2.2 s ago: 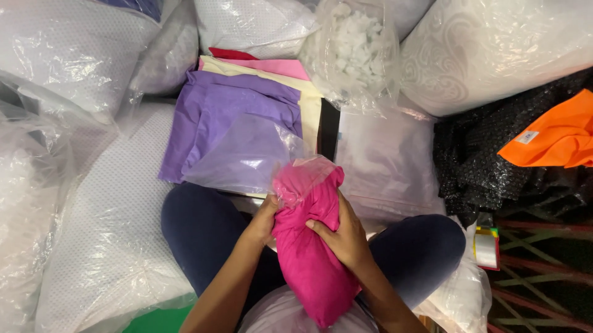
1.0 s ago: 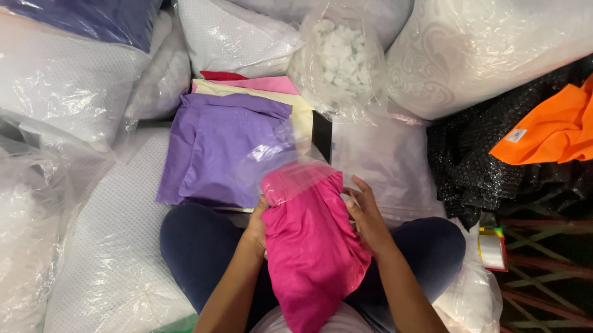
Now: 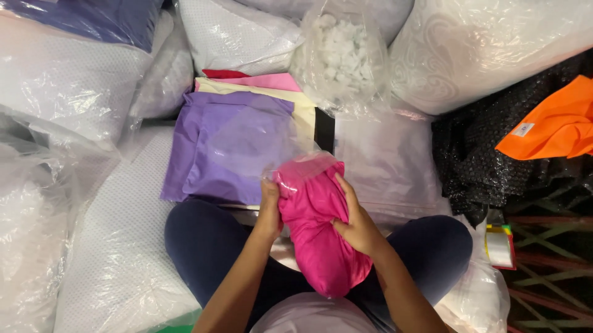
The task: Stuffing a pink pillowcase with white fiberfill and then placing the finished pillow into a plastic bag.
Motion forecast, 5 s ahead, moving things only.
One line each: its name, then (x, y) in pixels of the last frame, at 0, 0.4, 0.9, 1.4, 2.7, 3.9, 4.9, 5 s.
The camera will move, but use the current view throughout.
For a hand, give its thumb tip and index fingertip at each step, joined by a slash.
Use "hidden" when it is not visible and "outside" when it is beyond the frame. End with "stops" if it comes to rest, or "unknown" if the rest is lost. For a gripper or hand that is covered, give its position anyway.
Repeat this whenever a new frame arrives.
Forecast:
pink pillow: (320, 225) (320, 232) (313, 241) (320, 231) (322, 225) (311, 224) (311, 224) (306, 224)
clear plastic bag: (269, 153) (274, 164) (274, 166) (286, 173) (295, 157) (274, 165) (278, 151) (275, 153)
left hand: (269, 174)/(271, 161) (288, 197)/(281, 186) (277, 207)/(269, 182) (291, 223)/(295, 218) (299, 201)/(291, 197) (287, 205)/(280, 192) (309, 239)/(280, 207) (316, 231)/(284, 207)
right hand: (332, 222)/(335, 174) (336, 224)/(333, 193) (317, 237)/(324, 217) (330, 215)/(335, 194) (334, 214)/(337, 214) (337, 236)/(324, 218) (319, 214)/(327, 196) (316, 219)/(320, 202)

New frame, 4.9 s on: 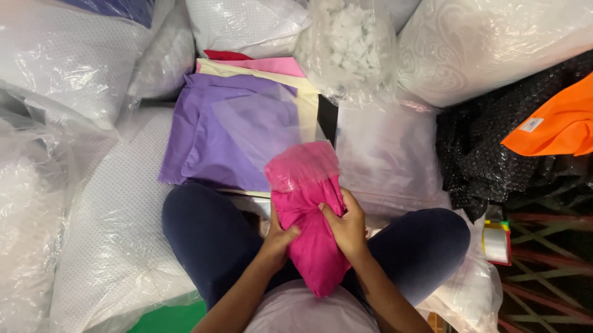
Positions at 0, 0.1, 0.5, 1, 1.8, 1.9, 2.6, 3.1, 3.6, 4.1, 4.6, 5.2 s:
pink pillow: (309, 215) (303, 214) (297, 184) (294, 188) (303, 176) (307, 179) (306, 186) (308, 190) (306, 192) (305, 198) (307, 201) (316, 194)
clear plastic bag: (278, 139) (275, 140) (245, 123) (251, 118) (274, 116) (280, 116) (276, 122) (274, 126) (267, 135) (261, 144) (269, 128) (269, 123)
left hand: (305, 229)/(278, 196) (313, 222)/(282, 196) (302, 196)/(268, 176) (287, 191)/(268, 176) (298, 192)/(281, 171) (267, 187)/(274, 163) (275, 170)/(272, 165) (284, 176)/(281, 172) (286, 189)/(271, 187) (288, 200)/(281, 193) (263, 187)/(264, 179) (258, 172)/(262, 169)
right hand: (317, 205)/(326, 187) (314, 210)/(319, 192) (293, 236)/(337, 179) (323, 199)/(343, 177) (301, 212)/(342, 176) (312, 211)/(348, 170) (331, 215)/(323, 200) (335, 216)/(322, 185) (332, 212)/(310, 193) (324, 203)/(314, 184) (330, 211)/(321, 191) (334, 213)/(326, 194)

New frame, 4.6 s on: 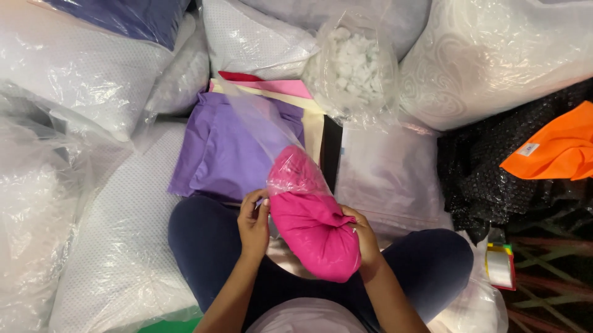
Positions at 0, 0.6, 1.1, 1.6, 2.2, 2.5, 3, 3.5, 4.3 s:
pink pillow: (310, 216) (320, 209) (322, 204) (313, 206) (304, 201) (306, 195) (310, 179) (300, 177) (303, 174)
clear plastic bag: (276, 143) (277, 139) (276, 141) (275, 145) (273, 149) (272, 142) (295, 141) (286, 141) (283, 145)
left hand: (269, 200)/(270, 193) (265, 185)/(268, 183) (287, 192)/(279, 188) (286, 201)/(286, 198) (288, 193)/(288, 186) (294, 199)/(290, 186) (293, 197)/(295, 195) (317, 190)/(322, 188) (292, 196)/(290, 193)
right hand: (334, 225)/(325, 206) (337, 228)/(329, 209) (336, 224)/(329, 206) (332, 222)/(325, 202) (324, 217)/(318, 200) (324, 219)/(319, 191) (312, 208)/(303, 189) (301, 211)/(300, 203) (314, 199)/(312, 167)

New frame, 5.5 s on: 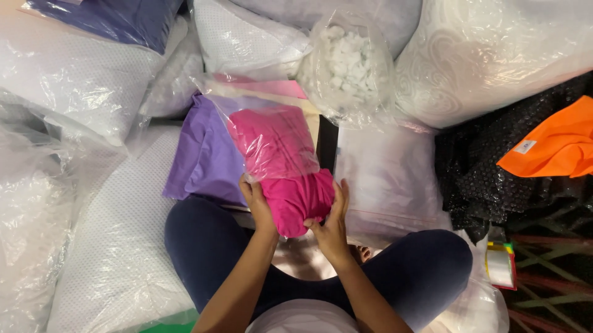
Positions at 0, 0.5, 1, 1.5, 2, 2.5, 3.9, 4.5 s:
pink pillow: (283, 169) (284, 170) (283, 170) (289, 168) (302, 171) (301, 167) (292, 160) (289, 165)
clear plastic bag: (264, 130) (265, 129) (267, 132) (270, 127) (282, 145) (283, 159) (294, 166) (290, 167)
left hand: (255, 176)/(252, 172) (263, 181)/(260, 180) (261, 183)/(257, 185) (279, 182)/(274, 184) (291, 197)/(288, 194) (322, 219)/(320, 217) (291, 183)/(277, 178) (278, 184)/(275, 180)
right hand: (298, 220)/(333, 183) (311, 203)/(330, 181) (313, 211)/(308, 197) (295, 211)/(320, 192) (329, 186)/(341, 186) (338, 188)/(347, 182) (320, 198)/(314, 180) (295, 217)/(299, 206)

